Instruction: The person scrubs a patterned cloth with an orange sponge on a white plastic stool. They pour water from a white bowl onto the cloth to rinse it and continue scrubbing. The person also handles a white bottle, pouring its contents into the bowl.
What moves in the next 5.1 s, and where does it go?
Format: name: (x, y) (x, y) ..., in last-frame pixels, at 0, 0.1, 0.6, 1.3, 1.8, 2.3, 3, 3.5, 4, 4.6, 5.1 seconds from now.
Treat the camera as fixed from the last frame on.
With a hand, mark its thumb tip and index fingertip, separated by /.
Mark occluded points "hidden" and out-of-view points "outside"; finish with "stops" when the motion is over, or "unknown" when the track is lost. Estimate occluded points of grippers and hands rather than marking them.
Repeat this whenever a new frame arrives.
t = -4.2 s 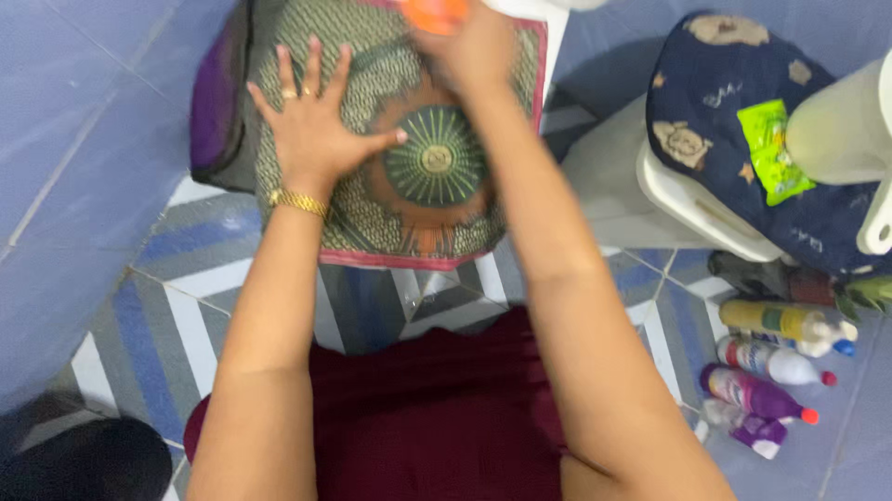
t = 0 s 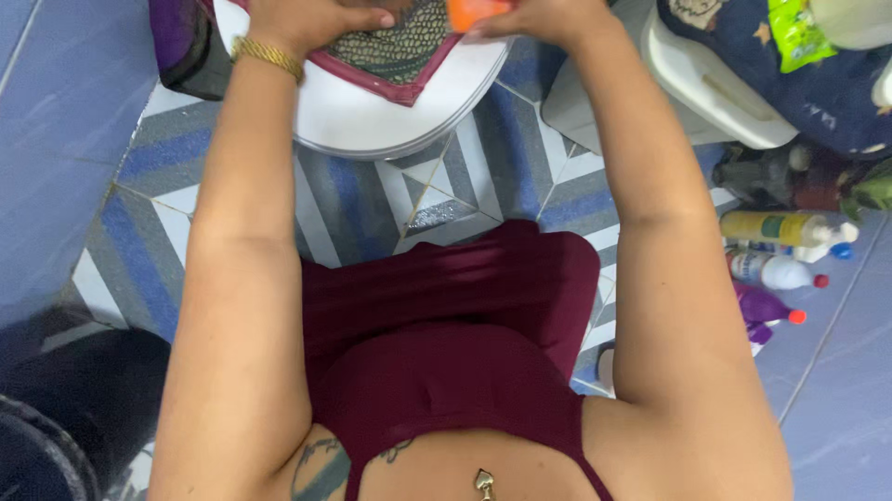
green patterned cloth with pink trim: hidden (368, 17) (361, 2) outside outside outside outside (425, 6) (398, 12) (393, 7) (400, 13)
orange scrub brush: (477, 13) (484, 3) outside outside hidden hidden outside hidden hidden outside outside
right hand: (454, 51)/(462, 11) (458, 55)/(476, 0) unknown

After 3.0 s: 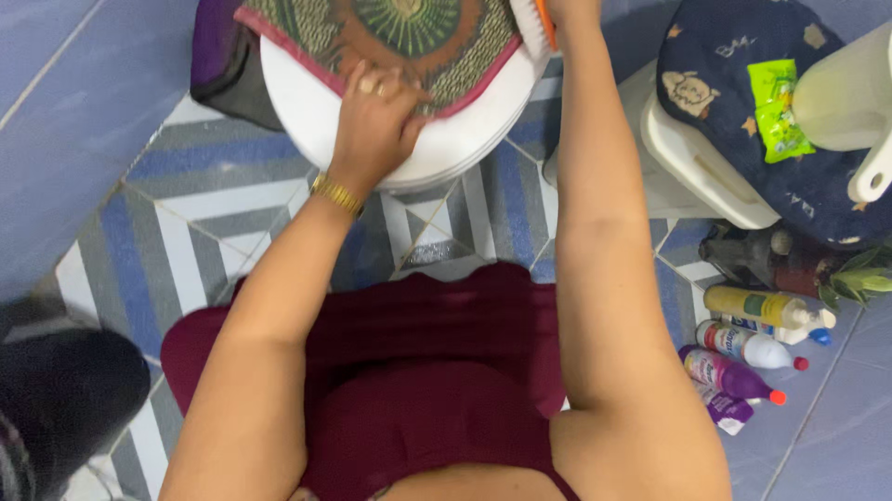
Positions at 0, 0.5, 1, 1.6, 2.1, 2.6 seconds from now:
green patterned cloth with pink trim: (390, 31) (447, 58) (420, 60) stops
orange scrub brush: (537, 22) hidden hidden (392, 34) stops
left hand: (431, 118)/(427, 95) (569, 102)/(556, 84) (374, 35)/(362, 11) (336, 19)/outside (320, 16)/outside (314, 19)/outside

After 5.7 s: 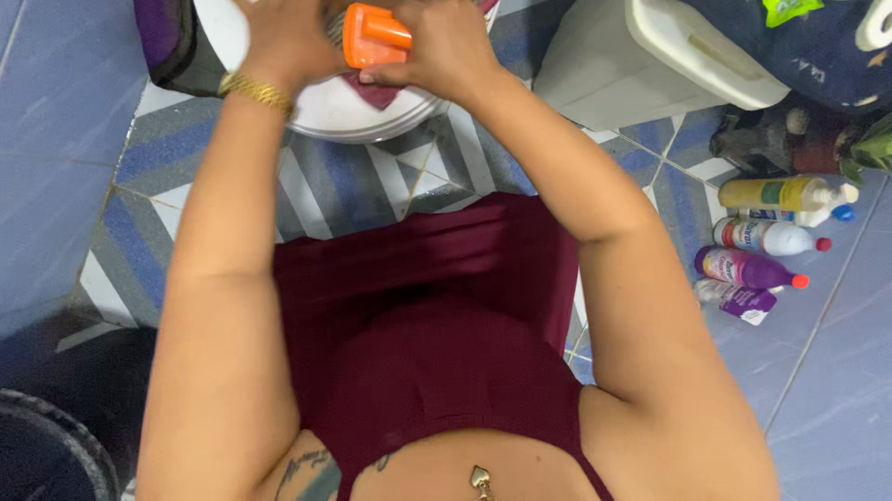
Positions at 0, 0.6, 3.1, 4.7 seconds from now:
green patterned cloth with pink trim: (369, 35) outside outside outside
orange scrub brush: (376, 36) outside outside outside
left hand: (363, 69)/outside (376, 86)/outside (350, 18)/outside (355, 10)/outside
right hand: (383, 76)/(414, 25) outside outside outside

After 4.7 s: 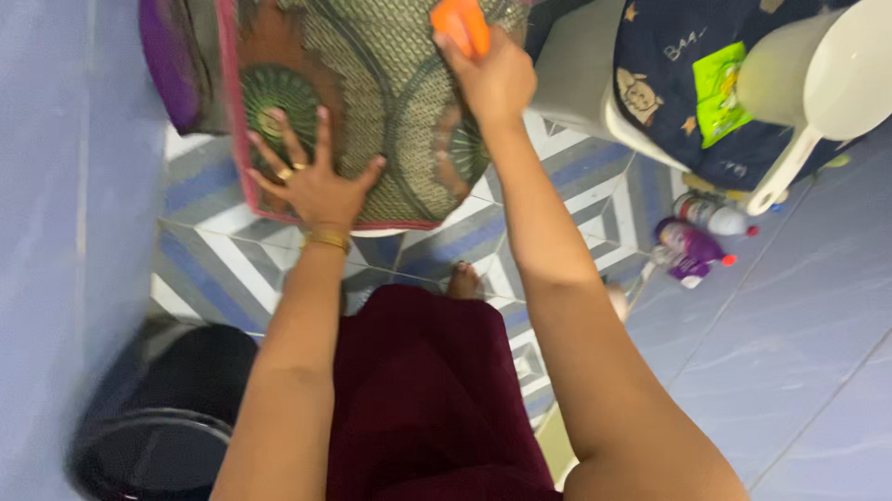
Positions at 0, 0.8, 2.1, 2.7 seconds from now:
green patterned cloth with pink trim: (365, 104) (375, 100) (364, 119) (403, 123)
orange scrub brush: (460, 25) hidden hidden (459, 53)
bright green detergent sachet: (721, 93) (721, 93) (721, 93) (687, 115)
left hand: (386, 160)/(321, 108) (373, 175)/(282, 143) (365, 171)/(274, 140) (424, 171)/(387, 141)

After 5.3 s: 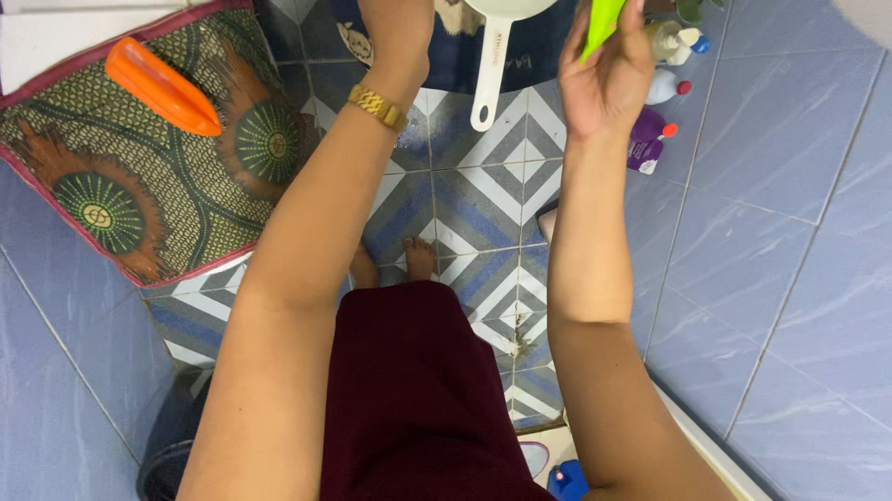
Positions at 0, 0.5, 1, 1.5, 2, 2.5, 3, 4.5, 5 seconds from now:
white plastic water dipper: (505, 7) (505, 7) (505, 7) (494, 15) (473, 18) (325, 86) (228, 190) (54, 299) (53, 305)
bright green detergent sachet: (604, 24) (600, 26) (597, 28) (594, 21) (583, 24) outside outside stops
left hand: outside outside/(381, 0) (443, 17)/(453, 32) (503, 30)/(495, 27) (475, 48)/(460, 44) (367, 171)/(362, 171) (298, 258)/(291, 252) (114, 306)/(102, 311) (126, 319)/(113, 325)

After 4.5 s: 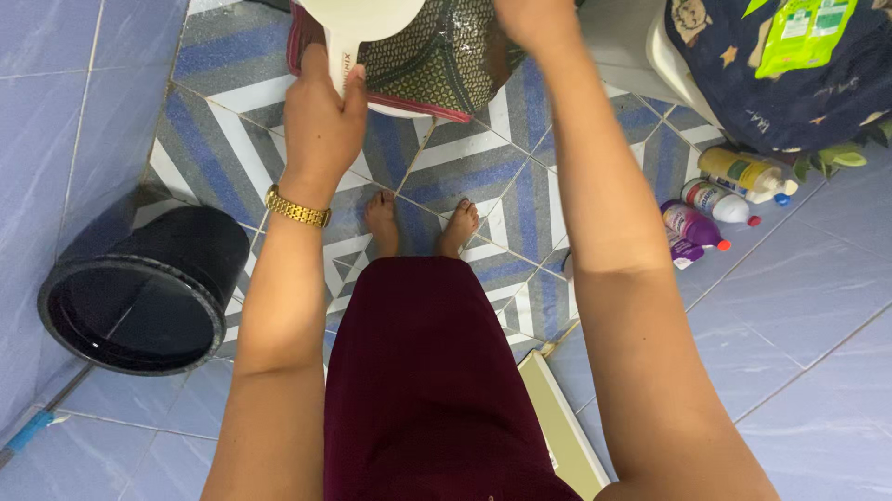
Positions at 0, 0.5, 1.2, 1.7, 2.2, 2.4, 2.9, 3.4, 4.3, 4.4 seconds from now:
green patterned cloth with pink trim: (425, 58) (425, 58) (425, 58) (425, 58) (425, 58) (425, 58) (425, 58) outside outside outside
white plastic water dipper: (360, 14) (346, 20) outside outside outside outside outside outside outside outside
left hand: (360, 70)/(337, 65) (349, 92)/(327, 87) (290, 59)/(268, 59) (347, 74)/(322, 69) (301, 38)/(276, 38) (297, 31)/(273, 34) (469, 68)/(475, 63) (394, 10)/outside outside outside

